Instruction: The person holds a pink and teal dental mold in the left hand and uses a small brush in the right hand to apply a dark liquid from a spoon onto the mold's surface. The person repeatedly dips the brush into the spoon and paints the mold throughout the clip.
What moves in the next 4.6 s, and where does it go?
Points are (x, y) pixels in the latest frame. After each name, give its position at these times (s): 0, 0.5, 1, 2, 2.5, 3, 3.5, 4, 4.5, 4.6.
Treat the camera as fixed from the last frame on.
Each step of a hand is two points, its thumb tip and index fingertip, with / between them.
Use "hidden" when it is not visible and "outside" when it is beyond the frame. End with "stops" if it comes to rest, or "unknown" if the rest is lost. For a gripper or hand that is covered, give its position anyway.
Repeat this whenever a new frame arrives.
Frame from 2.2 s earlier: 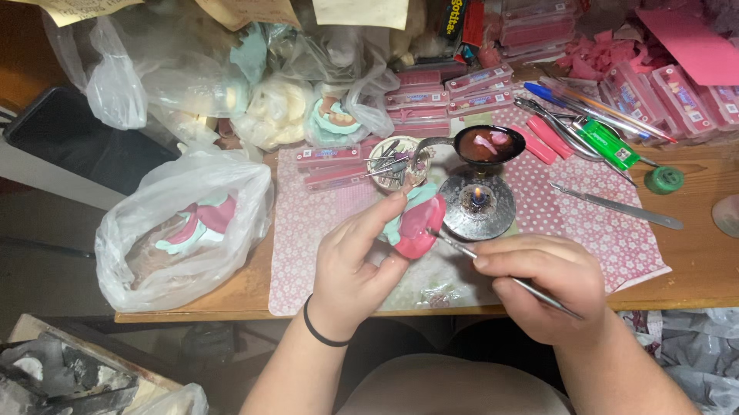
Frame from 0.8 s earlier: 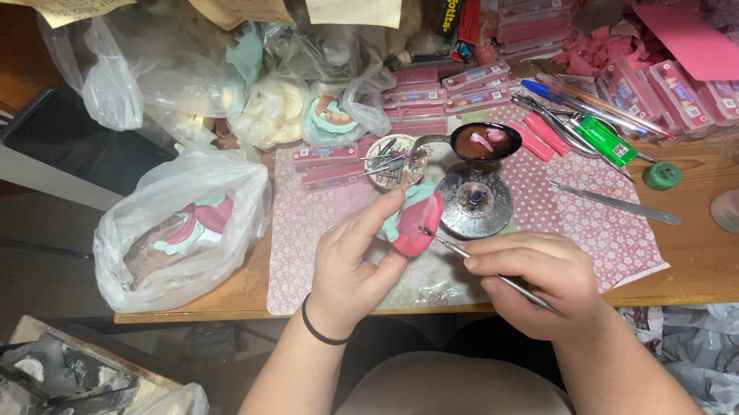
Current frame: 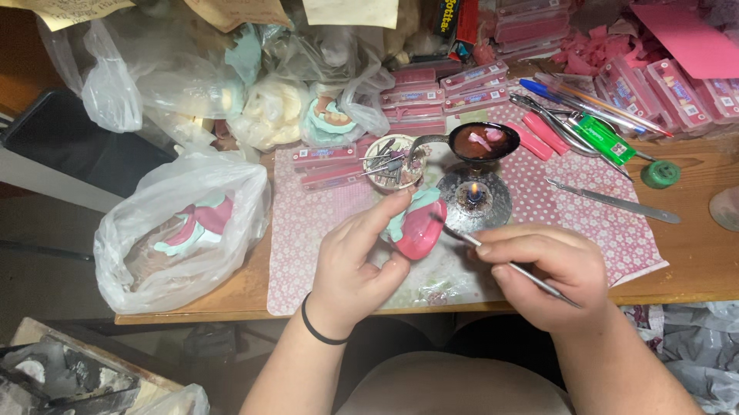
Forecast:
pink and teal dental mold: (417, 224) (416, 224) (410, 223) (394, 213) (393, 222) (391, 221) (405, 195) (413, 208) (408, 213) (409, 214)
thin metal wax tool (brush): (506, 261) (508, 255) (494, 276) (583, 190) (533, 219) (538, 225) (543, 221) stops
left hand: (406, 245)/(404, 200) (404, 246)/(403, 198) (414, 248)/(396, 207) (410, 249)/(379, 170) (412, 250)/(379, 185) (406, 250)/(377, 176) (406, 237)/(407, 142) (412, 239)/(418, 169) (400, 246)/(408, 172) (400, 246)/(408, 172)
right hand: (496, 265)/(483, 253) (500, 261)/(488, 246) (484, 278)/(469, 273) (558, 190)/(557, 173) (518, 214)/(515, 206) (526, 220)/(523, 210) (535, 214)/(528, 209) stops

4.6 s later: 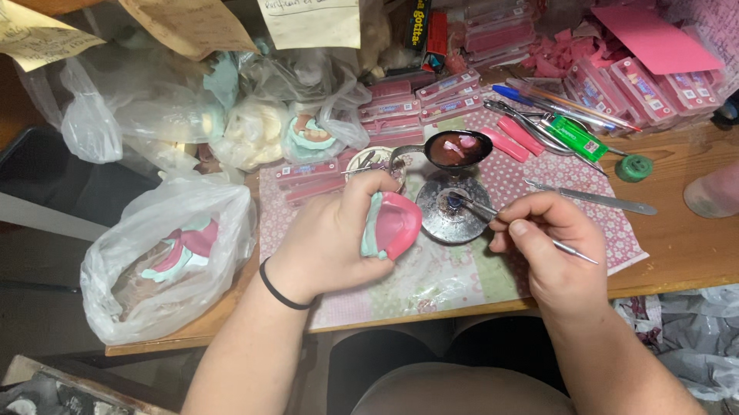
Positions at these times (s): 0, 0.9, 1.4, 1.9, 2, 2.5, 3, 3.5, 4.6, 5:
thin metal wax tool (brush): (524, 228) (489, 254) (483, 267) (483, 263) (485, 262) (482, 268) (484, 262) (485, 272) (537, 175) (487, 244)
left hand: (386, 258)/(387, 185) (392, 259)/(406, 194) (395, 258)/(400, 194) (393, 253)/(400, 193) (390, 259)/(400, 192) (397, 254)/(397, 185) (379, 273)/(405, 195) (399, 262)/(402, 202) (389, 256)/(377, 181) (402, 237)/(381, 182)
right hand: (513, 221)/(507, 218) (481, 263)/(471, 251) (479, 272)/(471, 262) (476, 271)/(468, 263) (476, 272)/(469, 261) (476, 275)/(469, 264) (477, 273)/(471, 264) (479, 278)/(474, 269) (534, 171)/(521, 163) (486, 248)/(470, 240)

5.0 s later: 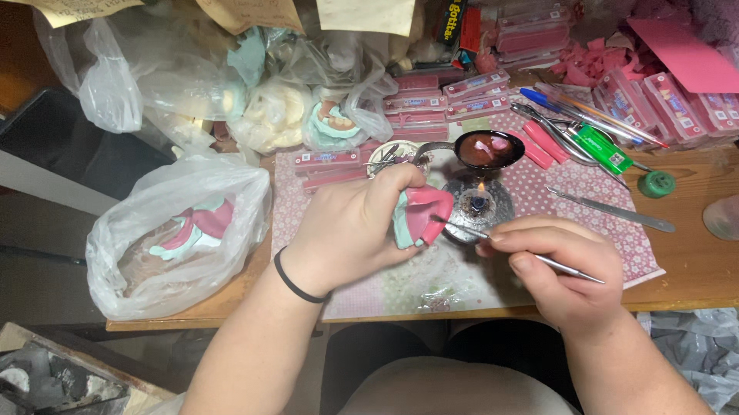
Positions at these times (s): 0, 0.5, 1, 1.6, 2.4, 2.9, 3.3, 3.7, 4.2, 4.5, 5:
thin metal wax tool (brush): (517, 249) (508, 256) (515, 259) (520, 243) (561, 219) (562, 220) (571, 190) (574, 215) (519, 241) (512, 259) (515, 255)
left hand: (426, 235)/(413, 176) (425, 235)/(414, 175) (422, 242)/(413, 176) (421, 246)/(414, 177) (422, 258)/(403, 172) (417, 251)/(408, 172) (425, 264)/(412, 176) (426, 276)/(416, 187) (426, 279)/(417, 190) (426, 277)/(417, 189) (427, 275)/(420, 184)
right hand: (517, 253)/(499, 243) (505, 263)/(491, 254) (513, 267)/(496, 256) (526, 253)/(509, 236) (555, 206)/(534, 205) (552, 207)/(533, 206) (562, 176)/(545, 174) (566, 210)/(548, 200) (514, 248)/(497, 239) (509, 267)/(490, 254) (511, 262)/(495, 250)

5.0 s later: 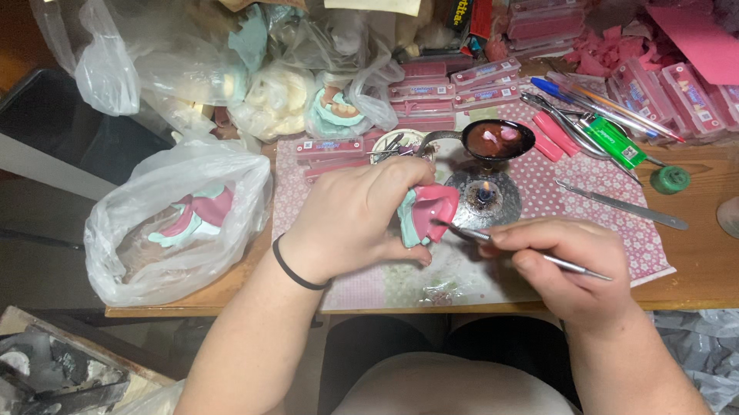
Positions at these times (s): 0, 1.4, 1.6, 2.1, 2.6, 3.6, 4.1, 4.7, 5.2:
pink and teal dental mold: (428, 214) (428, 214) (426, 212) (430, 226) (429, 219) (421, 199) (397, 229) (394, 257) (400, 259)
thin metal wax tool (brush): (522, 249) (517, 260) (514, 263) (537, 243) (516, 265) (595, 213) (532, 227) (479, 230) (485, 217)
left hand: (430, 268)/(426, 174) (428, 268)/(424, 170) (429, 266)/(423, 167) (428, 284)/(434, 183) (430, 279)/(426, 176) (434, 260)/(413, 158) (412, 294)/(403, 174) (394, 302)/(405, 214) (381, 298)/(371, 213)
right hand: (518, 256)/(501, 243) (509, 268)/(495, 253) (509, 275)/(491, 257) (531, 252)/(515, 240) (515, 284)/(497, 257) (591, 213)/(585, 199) (481, 285)/(510, 251) (425, 301)/(471, 249) (419, 298)/(478, 228)

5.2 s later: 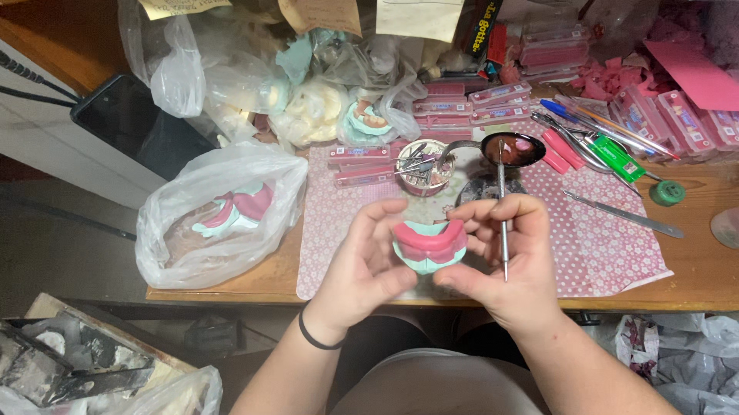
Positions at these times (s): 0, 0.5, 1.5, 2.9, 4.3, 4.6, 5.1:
pink and teal dental mold: (428, 246) (437, 247) (440, 233) (445, 235) (447, 232) (453, 216) (448, 220)
thin metal wax tool (brush): (503, 211) (565, 209) (533, 226) (613, 191) (576, 221) (577, 211) (593, 184)
left hand: (414, 276)/(403, 207) (443, 264)/(434, 224) (452, 245)/(437, 216) (441, 243)/(433, 215) (462, 270)/(450, 201) (470, 257)/(450, 186) (465, 261)/(446, 191)
right hand: (444, 280)/(497, 221) (545, 215)/(545, 202) (551, 228)/(533, 219) (615, 196)/(610, 169) (580, 225)/(561, 195) (588, 202)/(563, 198) (599, 177)/(588, 174)

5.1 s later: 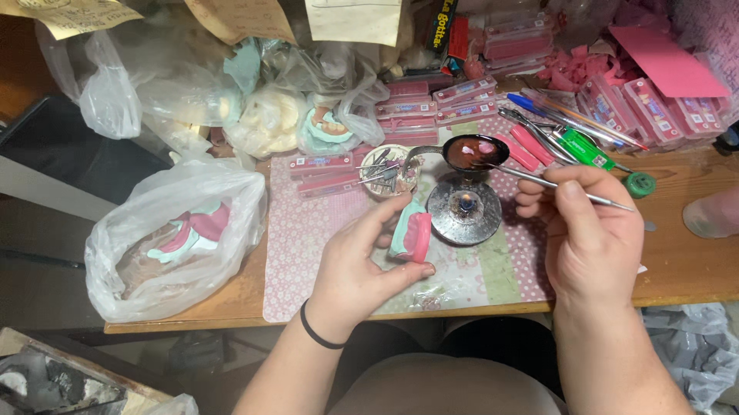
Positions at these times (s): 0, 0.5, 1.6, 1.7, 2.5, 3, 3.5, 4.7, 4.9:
thin metal wax tool (brush): (557, 187) (533, 223) (529, 244) (531, 217) (539, 221) (540, 225) (541, 226) (511, 260) (506, 255)
right hand: (561, 180)/(551, 175) (545, 226)/(526, 209) (532, 249)/(506, 230) (544, 215)/(520, 204) (533, 217)/(528, 211) (534, 219)/(529, 212) (535, 219)/(529, 214) (510, 266)/(489, 255) (505, 263)/(486, 247)

